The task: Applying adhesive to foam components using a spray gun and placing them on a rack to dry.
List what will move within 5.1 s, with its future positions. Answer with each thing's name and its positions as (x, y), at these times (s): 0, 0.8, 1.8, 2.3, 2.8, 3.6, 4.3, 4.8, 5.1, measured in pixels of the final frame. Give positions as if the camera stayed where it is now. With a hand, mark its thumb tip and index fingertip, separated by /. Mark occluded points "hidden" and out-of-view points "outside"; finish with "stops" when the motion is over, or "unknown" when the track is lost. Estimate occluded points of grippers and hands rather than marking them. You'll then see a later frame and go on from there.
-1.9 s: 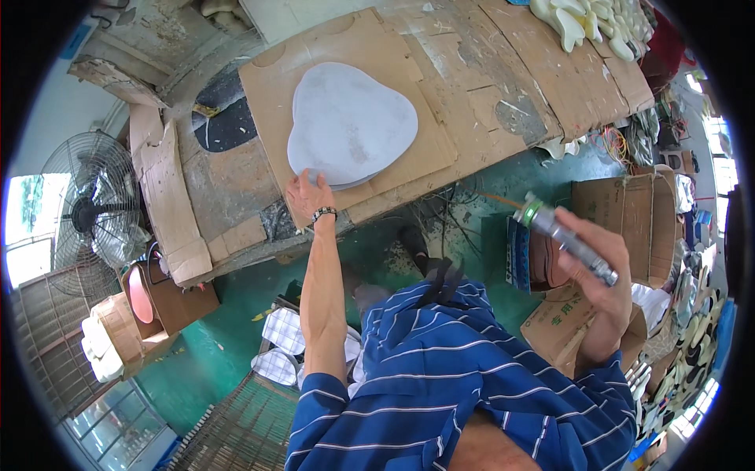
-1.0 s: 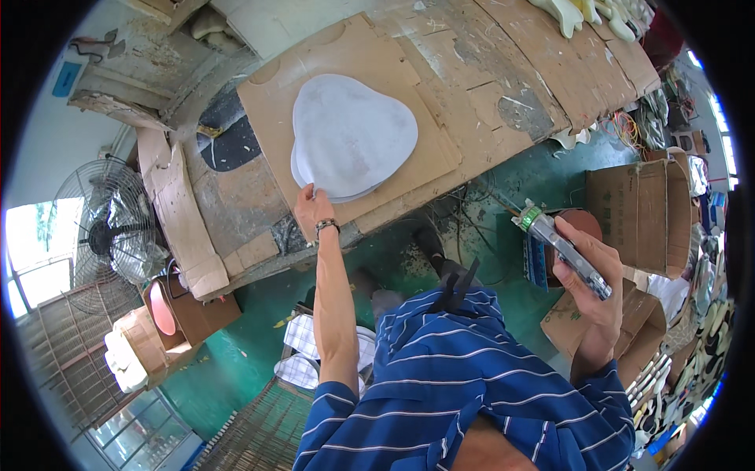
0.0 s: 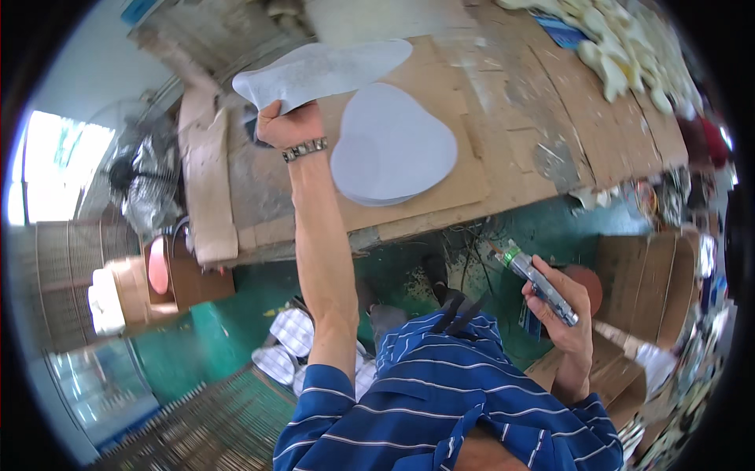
silver spray gun with green collar: (536, 280) (299, 338) (300, 335) (399, 305) (520, 282) (535, 277) (571, 281) (512, 272) (523, 221)
white saddle-shaped sheet: (319, 71) (272, 353) (320, 362) (332, 353) stops
left hand: (275, 101)/(271, 73) (274, 362)/(270, 354) (327, 345)/(325, 348) (354, 350)/(357, 352) (361, 327)/(360, 327) (368, 199)/(349, 178) (350, 328)/(344, 329) (345, 304)/(341, 303) (351, 312)/(350, 314)
right hand: (531, 301)/(535, 262) (306, 347)/(293, 330) (305, 343)/(297, 327) (408, 323)/(388, 287) (521, 300)/(517, 255) (527, 301)/(537, 252) (563, 297)/(571, 253) (518, 293)/(504, 242) (520, 240)/(515, 191)

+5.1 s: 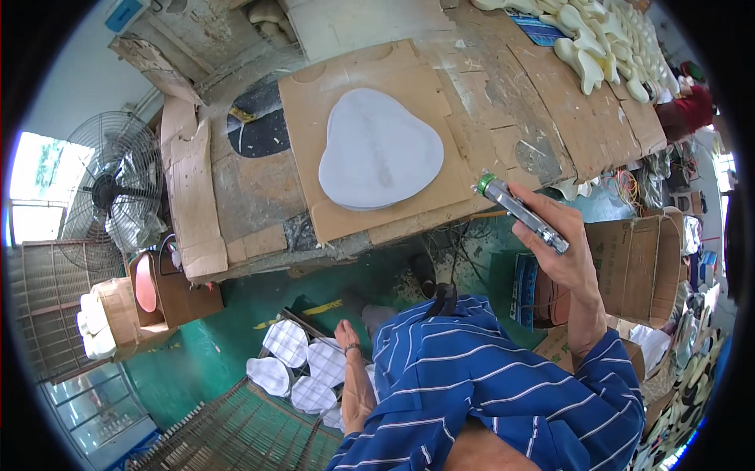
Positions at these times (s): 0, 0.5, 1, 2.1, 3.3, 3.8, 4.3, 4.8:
silver spray gun with green collar: (521, 213) (531, 219) (551, 236) (557, 280) (542, 284) (556, 249) (554, 245) (514, 251)
white saddle-shaped sheet: (379, 150) (379, 150) (379, 150) (379, 150) (383, 150) (386, 148) (382, 143) (297, 99)
left hand: (345, 318)/(345, 320) (352, 320)/(351, 324) (351, 313)/(350, 315) (341, 200)/(332, 190) (333, 197)/(327, 191) (338, 205)/(330, 195) (350, 171)/(345, 172) (257, 122)/(246, 97)
right hand: (519, 232)/(513, 185) (527, 239)/(524, 187) (544, 249)/(544, 203) (556, 299)/(554, 254) (554, 308)/(540, 252) (551, 265)/(553, 222) (548, 258)/(547, 220) (513, 266)/(504, 232)

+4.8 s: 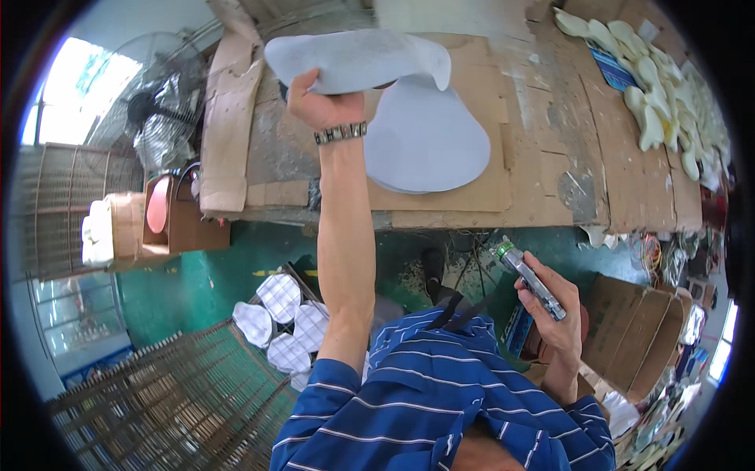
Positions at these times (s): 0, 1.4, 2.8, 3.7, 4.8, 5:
silver spray gun with green collar: (530, 279) (279, 328) (536, 283) (547, 291) (533, 247) (547, 244)
white saddle-shaped sheet: (357, 60) (261, 375) (286, 353) stops
left hand: (311, 73)/(306, 46) (271, 383)/(270, 380) (351, 324)/(354, 325) (352, 312)/(353, 311) (348, 304)/(346, 301) (349, 305)/(347, 304)
right hand: (524, 294)/(527, 257) (281, 333)/(277, 322) (524, 300)/(538, 258) (534, 309)/(551, 267) (528, 267)/(535, 216) (539, 260)/(553, 212)

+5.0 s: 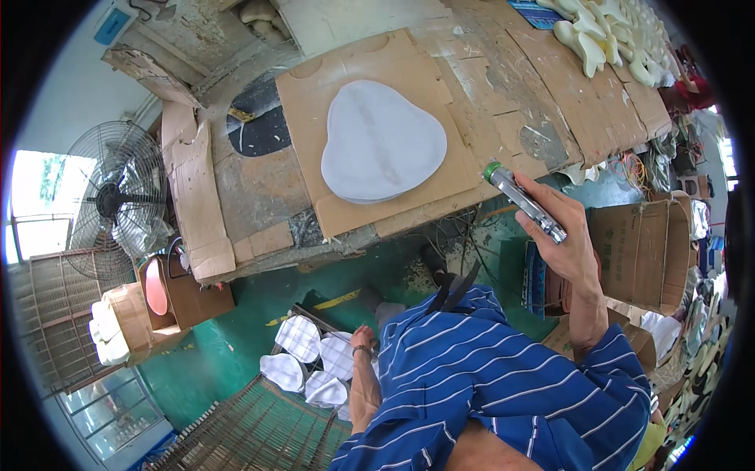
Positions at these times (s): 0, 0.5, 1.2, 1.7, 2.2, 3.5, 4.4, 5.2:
silver spray gun with green collar: (524, 203) (520, 251) (548, 255) (554, 244) (559, 270) (452, 277) (328, 361) (365, 333)
white saddle-shaped sheet: (381, 140) (381, 140) (381, 140) (381, 140) (381, 140) (286, 274) (350, 413) (352, 413)
left hand: (366, 324)/(364, 323) (362, 304)/(360, 303) (367, 313)/(365, 310) (359, 281)/(356, 276) (348, 191)/(337, 185) (274, 315)/(257, 294) (356, 428)/(355, 426) (346, 332)/(342, 327)
right hand: (523, 220)/(518, 171) (526, 265)/(513, 216) (547, 266)/(542, 223) (550, 268)/(550, 224) (550, 293)/(551, 250) (455, 289)/(431, 266) (331, 365)/(324, 356) (372, 340)/(353, 326)

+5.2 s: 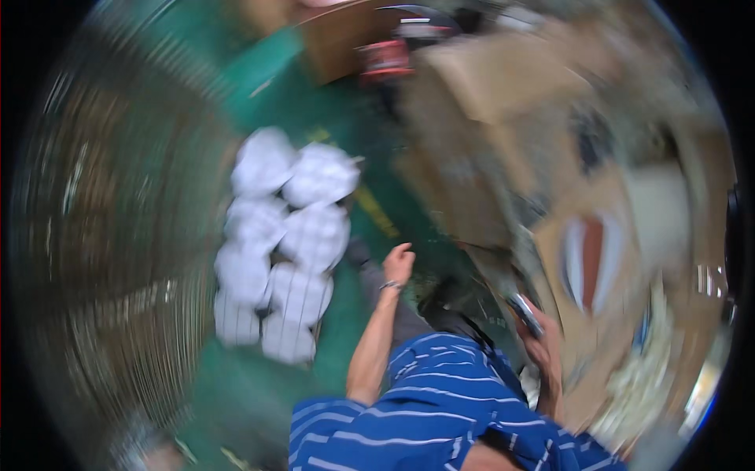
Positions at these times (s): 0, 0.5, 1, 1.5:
silver spray gun with green collar: (525, 316) (574, 371) (561, 382) (590, 384)
left hand: (411, 254)/(408, 245) (559, 232)/(554, 224) (583, 201)/(577, 195) (577, 243)/(585, 234)
right hand: (519, 324)/(522, 300) (567, 375)/(581, 361) (555, 386)/(569, 376) (583, 386)/(599, 374)

